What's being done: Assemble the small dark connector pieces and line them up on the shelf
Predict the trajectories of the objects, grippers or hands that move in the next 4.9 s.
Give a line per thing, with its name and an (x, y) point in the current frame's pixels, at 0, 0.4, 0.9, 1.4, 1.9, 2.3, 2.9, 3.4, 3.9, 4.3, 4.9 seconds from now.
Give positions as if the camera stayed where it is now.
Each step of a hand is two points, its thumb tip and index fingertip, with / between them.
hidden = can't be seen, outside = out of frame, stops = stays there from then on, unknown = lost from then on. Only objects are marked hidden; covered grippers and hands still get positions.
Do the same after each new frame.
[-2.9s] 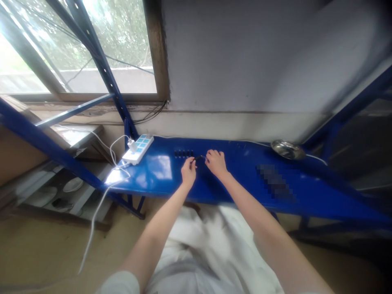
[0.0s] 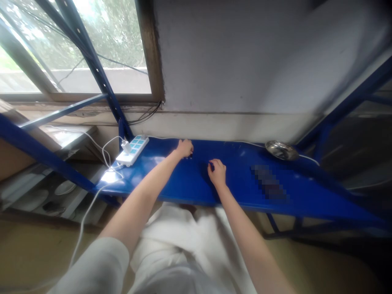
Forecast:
left hand: (191, 152)/(192, 153) (191, 153)/(192, 153) (195, 145)/(196, 144) (179, 163)/(181, 166) (178, 165)/(180, 167) (178, 165)/(180, 168) (178, 164)/(180, 167) (178, 164)/(180, 167) (178, 164)/(181, 168) (186, 158)/(184, 151) (191, 154)/(192, 150)
right hand: (211, 165)/(208, 162) (211, 165)/(208, 163) (211, 165)/(209, 163) (210, 165)/(208, 163) (211, 165)/(209, 164) (210, 165)/(208, 163) (203, 163)/(202, 159) (191, 159)/(193, 158) (191, 157)/(192, 158) (193, 157)/(194, 159) (203, 152)/(199, 145)

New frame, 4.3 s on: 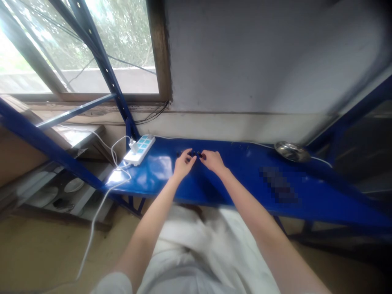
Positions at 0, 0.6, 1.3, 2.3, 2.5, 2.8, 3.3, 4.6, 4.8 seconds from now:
small dark connector piece: (199, 154) (205, 153) (209, 156) (201, 159) (203, 160) (218, 155) (222, 154) stops
left hand: (195, 158)/(193, 151) (200, 154)/(201, 150) (204, 154)/(205, 158) (200, 156)/(201, 157) (203, 158)/(204, 160) (192, 161)/(195, 162) (193, 169)/(195, 170) (192, 169)/(195, 167) (196, 168)/(193, 155)
right hand: (201, 157)/(202, 159) (212, 152)/(208, 145) (217, 148)/(216, 164) (199, 162)/(200, 164) (199, 163)/(203, 167) (212, 155)/(213, 159) (220, 154)/(221, 157) (224, 158)/(223, 152) (227, 157)/(226, 152)

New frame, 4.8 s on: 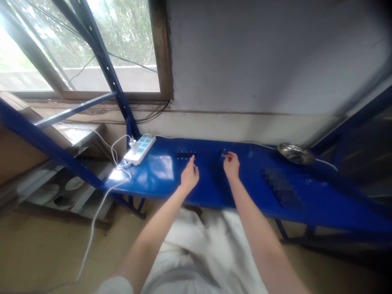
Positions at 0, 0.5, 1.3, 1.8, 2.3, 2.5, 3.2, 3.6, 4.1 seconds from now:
small dark connector piece: (194, 154) (195, 154) (207, 155) (204, 151) stops
left hand: (197, 169)/(194, 156) (199, 162)/(194, 150) (205, 153)/(204, 153) (199, 150)/(198, 149) (200, 150)/(199, 148) (199, 149)/(200, 148) (197, 143)/(190, 156) (200, 148)/(198, 151) (201, 151)/(200, 150)
right hand: (228, 158)/(227, 152) (221, 164)/(221, 160) (218, 150)/(214, 164) (209, 148)/(209, 159) (209, 147)/(211, 157) (210, 146)/(211, 156) (207, 149)/(208, 155) (208, 149)/(207, 145) (210, 144)/(214, 158)

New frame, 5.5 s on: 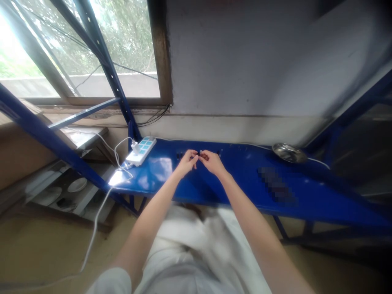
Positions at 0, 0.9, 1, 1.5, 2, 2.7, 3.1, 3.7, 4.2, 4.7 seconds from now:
small dark connector piece: (199, 154) (219, 155) stops
small dark connector piece: hidden (190, 155) (190, 155) (190, 155) (190, 155) (190, 155) (190, 155) (190, 155) (201, 155) (201, 147)
left hand: (198, 156)/(197, 154) (193, 170)/(195, 170) (192, 170)/(195, 170) (192, 170)/(194, 170) (192, 170)/(194, 170) (192, 170)/(194, 170) (191, 166)/(189, 156) (193, 161)/(190, 150) (197, 153)/(198, 153) (199, 150)/(198, 146)
right hand: (198, 157)/(199, 159) (219, 156)/(219, 157) (218, 156)/(218, 157) (218, 157)/(218, 157) (221, 159)/(220, 157) (220, 159)/(220, 158) (223, 161)/(224, 157) (214, 164)/(215, 160) (214, 159)/(213, 161) (209, 142)/(211, 156)

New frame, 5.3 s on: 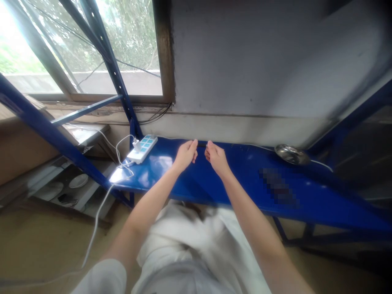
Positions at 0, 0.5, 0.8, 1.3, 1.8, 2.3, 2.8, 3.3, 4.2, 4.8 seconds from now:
small dark connector piece: (202, 145) (199, 147) (200, 146) (199, 148) (202, 149) (219, 154) (220, 157) stops
left hand: (198, 141)/(194, 153) (195, 141)/(192, 151) (196, 142)/(194, 148) (200, 147)/(197, 150) (200, 149)/(202, 149) (194, 165)/(196, 167) (194, 168)/(196, 170) (194, 168)/(196, 171) (194, 168)/(196, 171) (192, 162)/(187, 150)
right hand: (210, 142)/(211, 155) (208, 146)/(208, 154) (207, 148)/(206, 151) (201, 151)/(201, 153) (199, 154)/(201, 155) (215, 156)/(218, 159) (220, 159)/(220, 161) (219, 159)/(219, 160) (221, 161)/(222, 161) (222, 164)/(224, 162)

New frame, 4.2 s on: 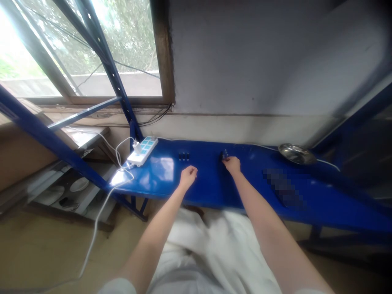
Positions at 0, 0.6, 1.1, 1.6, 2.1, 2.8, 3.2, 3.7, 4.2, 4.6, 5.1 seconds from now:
small dark connector piece: (188, 156) (188, 156) (188, 156) (199, 158) (204, 153) (201, 152) (202, 152) (204, 153) (222, 162) stops
left hand: (195, 170)/(198, 173) (193, 164)/(188, 152) (190, 160)/(188, 152) (196, 156)/(197, 155) (199, 152)/(200, 151) (195, 147)/(196, 152) (198, 147)/(197, 151) (201, 152)/(199, 152) (218, 164)/(217, 162) (222, 163)/(221, 162) (222, 164)/(221, 164)
right hand: (223, 162)/(224, 161) (224, 165)/(226, 163) (213, 161)/(212, 163) (212, 157)/(212, 163) (208, 149)/(209, 160) (207, 153)/(208, 155) (205, 156)/(203, 154) (212, 161)/(211, 160) (227, 164)/(227, 164) stops

